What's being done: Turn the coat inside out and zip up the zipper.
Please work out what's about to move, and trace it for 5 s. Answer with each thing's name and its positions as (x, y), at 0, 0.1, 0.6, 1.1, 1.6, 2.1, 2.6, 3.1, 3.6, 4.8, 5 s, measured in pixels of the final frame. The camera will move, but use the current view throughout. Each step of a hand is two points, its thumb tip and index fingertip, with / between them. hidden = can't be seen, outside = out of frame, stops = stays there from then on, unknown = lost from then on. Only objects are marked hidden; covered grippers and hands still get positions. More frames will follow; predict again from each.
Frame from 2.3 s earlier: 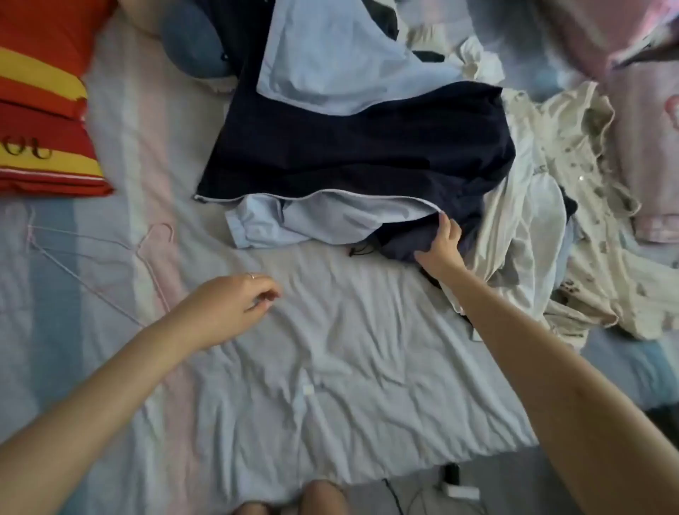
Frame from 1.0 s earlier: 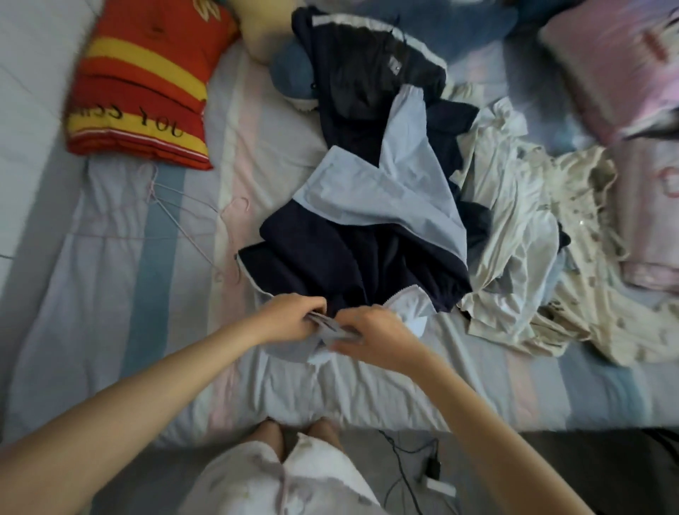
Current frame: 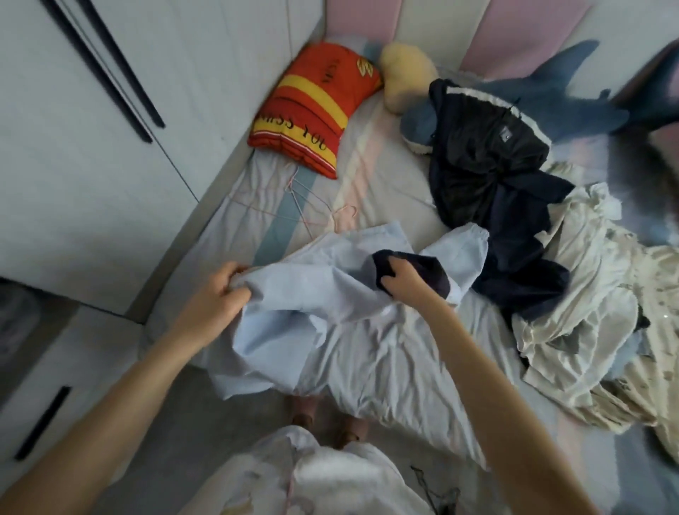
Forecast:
light blue zip coat with navy lining: (334, 292) (323, 297) (349, 337) (469, 270) (442, 277) (425, 282) (426, 279) (419, 291) (419, 290) (433, 307) (434, 308)
left hand: (254, 292)/(259, 272) (267, 305)/(248, 245) (348, 335)/(361, 264) (497, 170)/(461, 134) (368, 336)/(361, 326) (351, 327)/(349, 332) (354, 331)/(363, 323) (341, 335)/(333, 344) (352, 337)/(353, 339) (407, 290)/(406, 288) (414, 305)/(403, 301)
right hand: (385, 278)/(378, 273) (366, 271)/(360, 274) (459, 272)/(460, 281) (582, 47)/outside (399, 350)/(418, 340) (444, 363)/(446, 358) (462, 381)/(463, 380) (376, 337)/(376, 337) (392, 340)/(392, 346) (452, 340)/(444, 344) (450, 352)/(441, 355)

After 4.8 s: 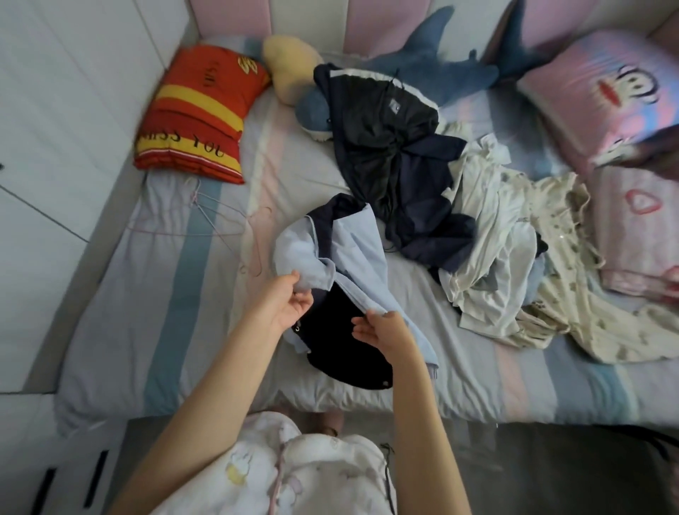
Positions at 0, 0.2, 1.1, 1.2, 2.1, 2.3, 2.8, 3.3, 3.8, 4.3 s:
light blue zip coat with navy lining: (345, 287) (345, 288) (337, 281) (335, 280) (337, 281) (338, 283) (340, 288) (332, 294) (330, 290) (318, 292)
left hand: (304, 278)/(299, 276) (314, 290)/(298, 289) (311, 270)/(309, 269) (314, 270)/(316, 263) (327, 252)/(326, 255) (327, 253)/(326, 257) (338, 273)/(338, 273) (328, 282)/(322, 280) (311, 286)/(304, 280) (310, 301)/(293, 283)
right hand: (366, 313)/(359, 318) (366, 325)/(359, 330) (350, 300)/(344, 294) (346, 294)/(338, 287) (326, 274)/(321, 273) (325, 277)/(323, 276) (334, 283)/(333, 283) (328, 302)/(352, 304) (311, 296)/(324, 296) (315, 285)/(324, 295)

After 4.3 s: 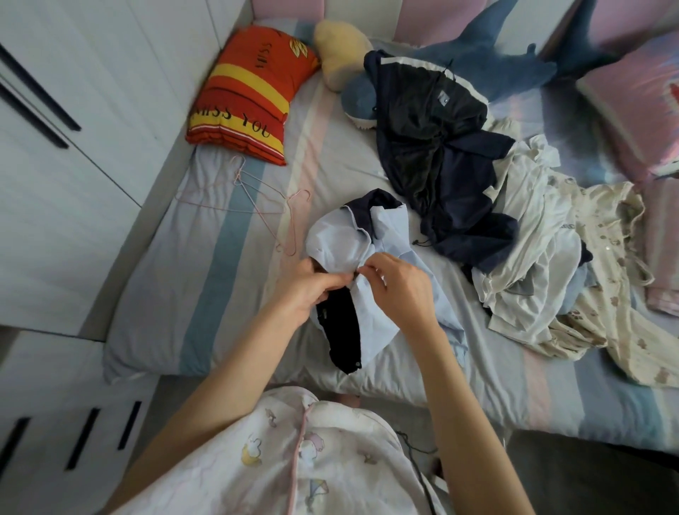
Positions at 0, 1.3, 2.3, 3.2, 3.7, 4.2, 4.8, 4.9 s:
light blue zip coat with navy lining: (366, 271) (318, 318) (317, 330) (327, 340) (329, 355) (332, 351) (384, 189) (387, 209)
left hand: (358, 278)/(341, 260) (257, 320)/(248, 302) (320, 296)/(300, 311) (331, 307)/(290, 309) (332, 255)/(340, 299) (310, 275)/(317, 280) (364, 26)/outside (397, 116)/(429, 98)
right hand: (365, 263)/(371, 274) (353, 272)/(356, 283) (380, 261)/(382, 271) (353, 279)/(357, 289) (315, 313)/(317, 316) (340, 345)/(346, 318) (488, 119)/(448, 173) (413, 156)/(398, 196)

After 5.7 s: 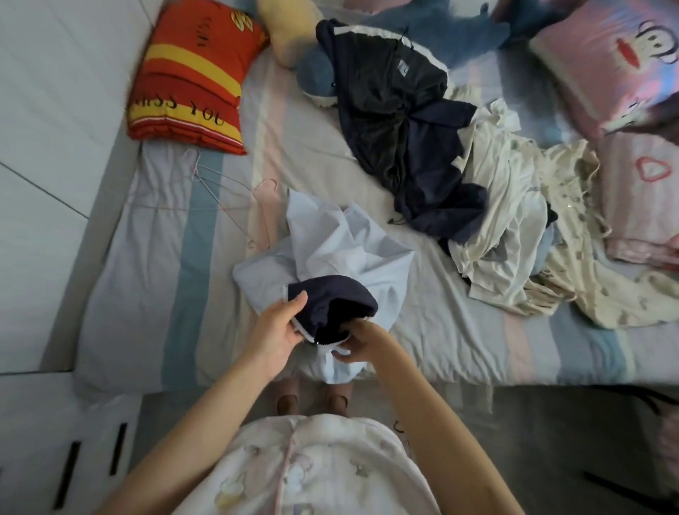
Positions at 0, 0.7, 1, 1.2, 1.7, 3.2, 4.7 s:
light blue zip coat with navy lining: (329, 278) (342, 286) (342, 290) (339, 290) (346, 301) (335, 299) (417, 295)
left hand: (307, 295)/(318, 289) (262, 311)/(275, 312) (296, 299)/(287, 271) (339, 292)/(349, 267) (361, 308)/(357, 309) (285, 256)/(304, 250) (369, 255)/(367, 258)
right hand: (335, 330)/(334, 328) (432, 293)/(387, 279) (388, 302)/(376, 294) (387, 305)/(385, 309) (426, 304)/(418, 323) (433, 292)/(419, 281) (615, 256)/(613, 250)

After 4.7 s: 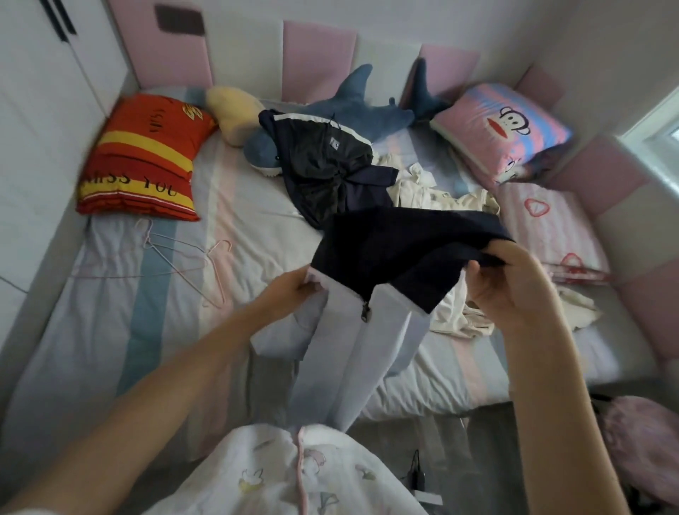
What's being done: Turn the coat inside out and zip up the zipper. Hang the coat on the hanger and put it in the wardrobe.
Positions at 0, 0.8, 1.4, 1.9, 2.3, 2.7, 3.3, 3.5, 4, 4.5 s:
light blue zip coat with navy lining: (361, 313) (294, 341) (269, 312) (263, 352) (276, 350) (269, 339) (261, 315) stops
pink wire hanger: (141, 261) (141, 261) (141, 261) (141, 261) (141, 261) (141, 261) (141, 261) (144, 260) (175, 252) (255, 300)
left hand: (315, 282)/(314, 286) (221, 280)/(214, 293) (179, 215)/(148, 199) (238, 361)/(221, 340) (267, 354)/(256, 339) (250, 342)/(237, 310) (189, 273)/(189, 270) (183, 271)/(175, 262) (188, 258)/(190, 263) (260, 337)/(259, 339)
right hand: (474, 247)/(464, 239) (372, 272)/(366, 275) (345, 198)/(349, 180) (282, 373)/(280, 347) (342, 349)/(346, 322) (268, 355)/(256, 326) (253, 304)/(256, 282) (251, 313)/(255, 287) (246, 303)/(255, 290) (278, 281)/(273, 289)

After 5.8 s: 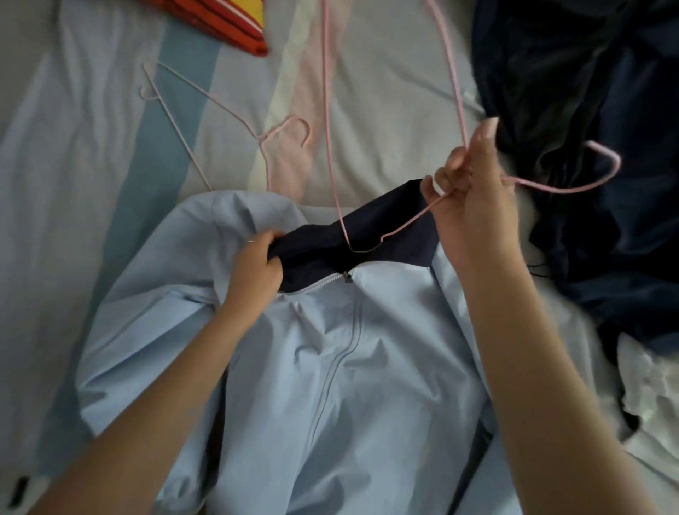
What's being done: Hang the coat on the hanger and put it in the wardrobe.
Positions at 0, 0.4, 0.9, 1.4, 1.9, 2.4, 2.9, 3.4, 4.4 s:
light blue zip coat with navy lining: (324, 366) (328, 362) (335, 363) (324, 382) (312, 508) hidden hidden hidden hidden
pink wire hanger: (403, 127) (343, 199) (364, 260) (362, 304) outside hidden hidden hidden hidden
left hand: (268, 260)/(287, 238) (265, 226)/(271, 233) (251, 211)/(257, 224) (306, 256)/(321, 232) outside/(102, 471) unknown
right hand: (478, 123)/(459, 165) (403, 139)/(405, 189) (416, 251)/(392, 254) (390, 316)/(384, 317) (459, 484)/outside unknown

